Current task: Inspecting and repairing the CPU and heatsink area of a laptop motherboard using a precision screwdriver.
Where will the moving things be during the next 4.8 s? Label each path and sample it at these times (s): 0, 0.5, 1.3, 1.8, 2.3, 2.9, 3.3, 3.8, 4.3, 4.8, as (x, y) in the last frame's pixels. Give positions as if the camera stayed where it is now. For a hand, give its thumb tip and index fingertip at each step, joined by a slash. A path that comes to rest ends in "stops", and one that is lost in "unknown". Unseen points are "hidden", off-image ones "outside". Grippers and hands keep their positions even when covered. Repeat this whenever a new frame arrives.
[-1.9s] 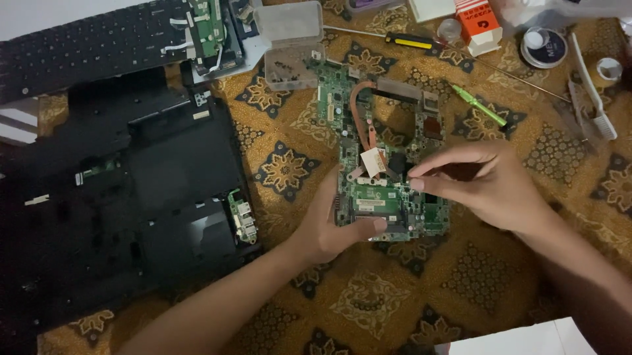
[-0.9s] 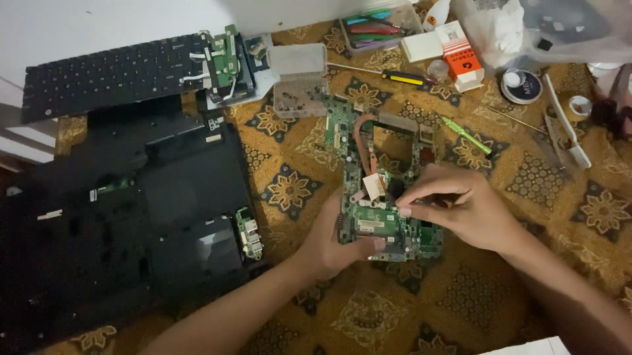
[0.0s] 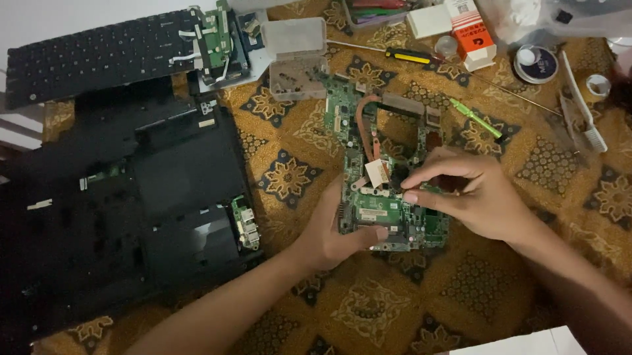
left hand: (386, 226)/(380, 167) (386, 228)/(373, 168) (387, 226)/(383, 168) (385, 225)/(379, 165) (389, 228)/(387, 171) (393, 237)/(393, 168) (390, 241)/(391, 166) (391, 244)/(392, 170) (388, 243)/(394, 171) (381, 245)/(390, 166)
right hand: (410, 200)/(402, 183) (410, 197)/(403, 184) (409, 201)/(400, 187) (412, 199)/(406, 187) (409, 202)/(404, 190) (419, 205)/(429, 188) (420, 206)/(423, 174) (419, 210)/(420, 179) (420, 211)/(420, 174) (416, 209)/(417, 165)

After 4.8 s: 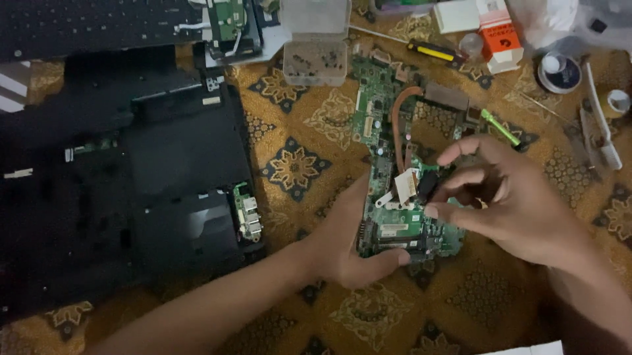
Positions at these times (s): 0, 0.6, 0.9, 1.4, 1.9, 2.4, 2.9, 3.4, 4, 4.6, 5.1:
green laptop motherboard with copper heat pipe: (412, 176) (414, 178) (413, 179) (414, 178) (412, 176) (424, 172) (414, 192) (407, 183) (413, 207) stops
lime green precision screwdriver: (499, 126) (499, 126) (499, 126) (499, 126) (499, 126) (499, 126) (499, 126) (499, 119) (463, 155) (417, 162) (414, 171)
left hand: (410, 250)/(420, 164) (416, 251)/(428, 175) (420, 256)/(430, 180) (416, 262)/(422, 175) (412, 260)/(413, 173) (400, 243)/(365, 165) (405, 240)/(390, 178) (399, 233)/(350, 176) (364, 237)/(357, 188) (380, 246)/(370, 182) (378, 244)/(376, 183)
right hand: (434, 212)/(437, 166) (439, 219)/(442, 173) (437, 216)/(443, 175) (438, 223)/(439, 183) (433, 215)/(430, 171) (495, 140)/(511, 106) (535, 112)/(526, 108) (519, 142)/(519, 145) (505, 127)/(474, 141) (429, 144)/(435, 144) (428, 159)/(445, 154)

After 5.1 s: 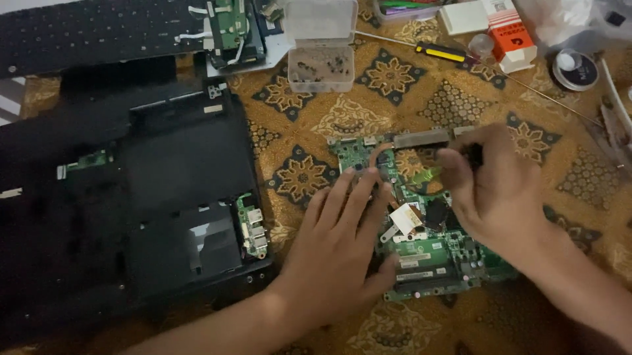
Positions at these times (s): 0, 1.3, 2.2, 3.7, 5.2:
lime green precision screwdriver: (431, 174) (447, 161) (429, 167) (426, 163) (430, 165)
right hand: (447, 159)/(465, 153) (474, 140)/(451, 157) (427, 176)/(431, 165) (416, 179)/(412, 151) (424, 180)/(441, 133)

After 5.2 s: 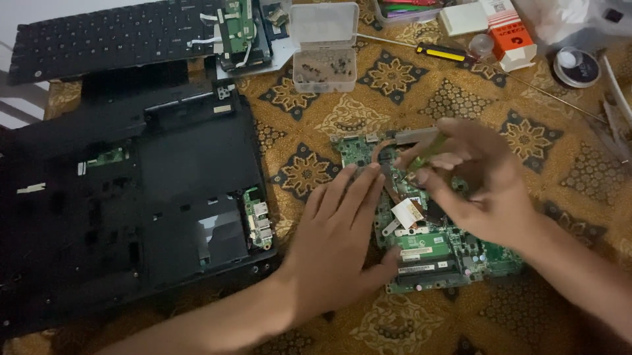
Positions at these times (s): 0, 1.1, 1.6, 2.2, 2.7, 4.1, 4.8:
right hand: (422, 172)/(436, 123) (416, 168)/(431, 123) (425, 171)/(436, 134) (422, 168)/(431, 128) (419, 169)/(432, 123) (421, 173)/(414, 149) (417, 169)/(420, 168)

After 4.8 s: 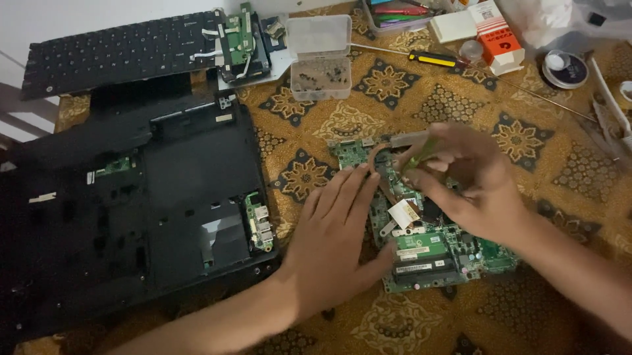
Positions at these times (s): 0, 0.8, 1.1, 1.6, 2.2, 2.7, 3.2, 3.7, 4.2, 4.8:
lime green precision screwdriver: (421, 154) (422, 154) (418, 156) (418, 158) (432, 144) (443, 142) (530, 74) (546, 70) (495, 161) (465, 183)
left hand: (395, 239)/(379, 176) (395, 242)/(378, 176) (396, 240)/(379, 175) (395, 241)/(378, 176) (395, 239)/(377, 175) (397, 211)/(393, 191) (313, 63)/(306, 89) (320, 62)/(319, 89) (419, 256)/(423, 207) (415, 226)/(425, 213)
right hand: (409, 170)/(412, 169) (418, 173)/(433, 131) (408, 174)/(414, 157) (414, 173)/(409, 148) (422, 160)/(460, 105) (423, 173)/(477, 98) (499, 94)/(565, 18) (518, 98)/(583, 8) (466, 197)/(501, 126) (449, 206)/(473, 159)

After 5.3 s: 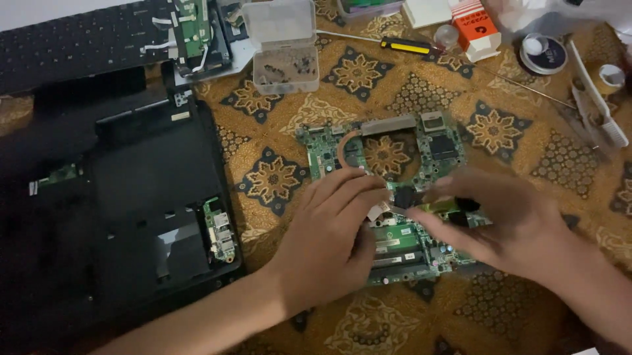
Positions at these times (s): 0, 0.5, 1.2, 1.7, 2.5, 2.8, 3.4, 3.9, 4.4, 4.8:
lime green precision screwdriver: (442, 206) (445, 200) (446, 200) hidden hidden (430, 211) (422, 203) (428, 191) (434, 195) (437, 202)
left hand: (370, 225)/(391, 194) (375, 228)/(399, 207) (387, 229)/(395, 209) (385, 227)/(395, 206) (386, 229)/(393, 207) (388, 229)/(394, 207) (386, 230)/(394, 207) stops
right hand: (417, 221)/(431, 203) (418, 209)/(431, 199) (421, 217)/(447, 221) (452, 205)/(467, 209) (452, 213)/(423, 214) (437, 186)/(442, 167) (441, 187)/(433, 167) (411, 206)/(424, 164) (415, 221)/(428, 193) (422, 223)/(440, 173)

